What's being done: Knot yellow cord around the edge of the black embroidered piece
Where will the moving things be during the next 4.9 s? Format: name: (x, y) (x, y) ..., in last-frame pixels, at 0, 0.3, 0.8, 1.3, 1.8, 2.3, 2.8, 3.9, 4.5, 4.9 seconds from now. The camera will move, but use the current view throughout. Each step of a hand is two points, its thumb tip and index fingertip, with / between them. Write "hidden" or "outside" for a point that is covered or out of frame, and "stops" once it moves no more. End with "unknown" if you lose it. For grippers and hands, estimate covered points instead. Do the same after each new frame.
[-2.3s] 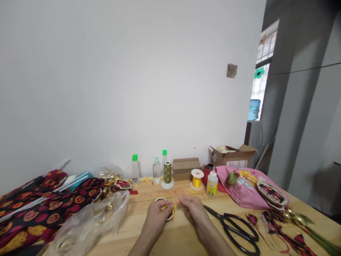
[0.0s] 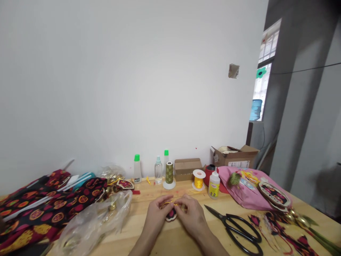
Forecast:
yellow cord: (174, 203) (174, 203) (177, 205) (182, 201) (178, 204) (179, 204) (179, 205) (179, 206) (180, 202) (180, 202)
left hand: (174, 202)/(174, 196) (175, 202)/(173, 191) (175, 202)/(173, 193) (174, 201)/(172, 193) (175, 203)/(174, 199) (174, 204)/(175, 203) (181, 208)/(182, 209) (181, 208)/(180, 211) (178, 202)/(178, 211) (177, 203)/(178, 209)
right hand: (177, 205)/(173, 204) (177, 202)/(171, 203) (179, 199)/(181, 208) (195, 186)/(192, 192) (182, 198)/(179, 201) (183, 197)/(180, 202) (183, 198)/(179, 203) (190, 189)/(188, 195) (191, 190)/(190, 199) (191, 190)/(190, 198)

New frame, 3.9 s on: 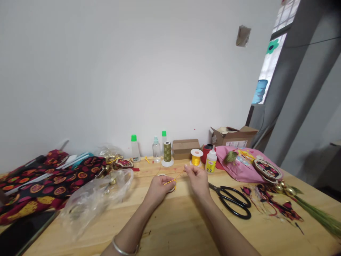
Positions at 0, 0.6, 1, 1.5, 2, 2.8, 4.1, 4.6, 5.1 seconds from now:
left hand: (178, 181)/(176, 185) (175, 177)/(174, 184) (174, 178)/(175, 182) (177, 179)/(177, 182) (176, 184)/(177, 181) (171, 180)/(173, 178) (176, 178)/(174, 182) (175, 178)/(174, 180) (177, 182)/(176, 184)
right hand: (186, 164)/(184, 171) (188, 166)/(187, 174) (188, 166)/(186, 173) (190, 165)/(189, 171) (188, 164)/(186, 171) (169, 188)/(171, 176) (176, 175)/(178, 179) (175, 177)/(177, 179) unknown

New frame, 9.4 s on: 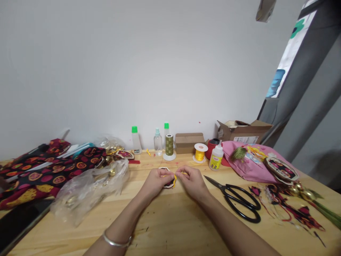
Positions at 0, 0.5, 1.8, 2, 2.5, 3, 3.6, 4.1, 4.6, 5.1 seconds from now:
left hand: (177, 175)/(177, 180) (177, 175)/(178, 177) (176, 174)/(176, 179) (176, 172)/(176, 176) (176, 172)/(176, 174) (175, 173)/(173, 164) (178, 176)/(177, 169) (179, 175)/(178, 176) (179, 177)/(179, 178) (179, 178)/(180, 181)
right hand: (178, 172)/(176, 174) (179, 172)/(176, 174) (176, 177)/(172, 173) (177, 175)/(175, 174) (177, 176)/(174, 175) (178, 173)/(173, 176) (178, 173)/(178, 177) (184, 169)/(182, 170) (187, 168)/(187, 163) (189, 162)/(187, 160)

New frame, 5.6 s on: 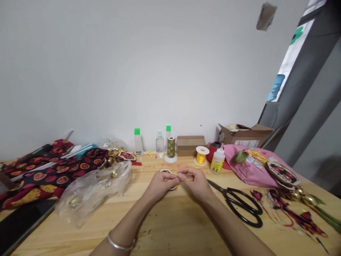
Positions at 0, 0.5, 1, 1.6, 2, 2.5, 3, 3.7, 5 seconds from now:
yellow cord: (179, 181) (180, 180) (180, 182) (179, 179) (178, 181) (177, 181) (179, 180) (178, 180) (172, 177)
left hand: (181, 180)/(182, 182) (181, 180)/(185, 178) (181, 181)/(179, 192) (181, 180)/(185, 182) (180, 178)/(183, 178) (180, 176)/(182, 179) (181, 176)/(183, 178) (180, 178)/(181, 178) (170, 171)/(172, 176)
right hand: (181, 173)/(179, 174) (184, 177)/(181, 174) (185, 180)/(185, 176) (184, 177)/(180, 178) (182, 176)/(180, 178) (183, 177)/(179, 178) (184, 174)/(180, 177) (184, 174)/(181, 176) (179, 173)/(177, 173)

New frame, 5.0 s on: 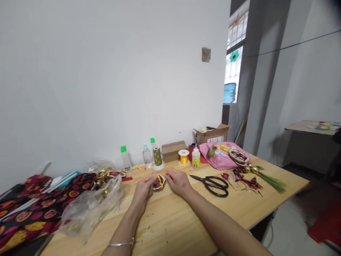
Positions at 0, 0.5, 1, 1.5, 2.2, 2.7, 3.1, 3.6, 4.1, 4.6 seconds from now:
black embroidered piece with white trim: (158, 183) (160, 184) (161, 183) (160, 185) (162, 189) (164, 188) (163, 186) (163, 187) (160, 188) (160, 188)
yellow cord: (161, 180) (166, 177) (166, 182) (165, 183) (168, 182) (169, 182) (167, 179) (168, 178) (165, 180) (167, 184)
left hand: (158, 176)/(160, 180) (166, 179)/(166, 185) (167, 180)/(167, 186) (165, 178)/(164, 186) (166, 179)/(169, 182) (167, 179)/(170, 179) (165, 178)/(167, 179) (166, 177)/(168, 184) (164, 176)/(162, 187) (164, 178)/(165, 182)
right hand: (166, 176)/(165, 177) (171, 169)/(171, 172) (175, 161)/(173, 158) (165, 176)/(166, 180) (170, 172)/(171, 177) (171, 175)/(170, 176) (169, 177)/(166, 177) (165, 179)/(163, 179) stops

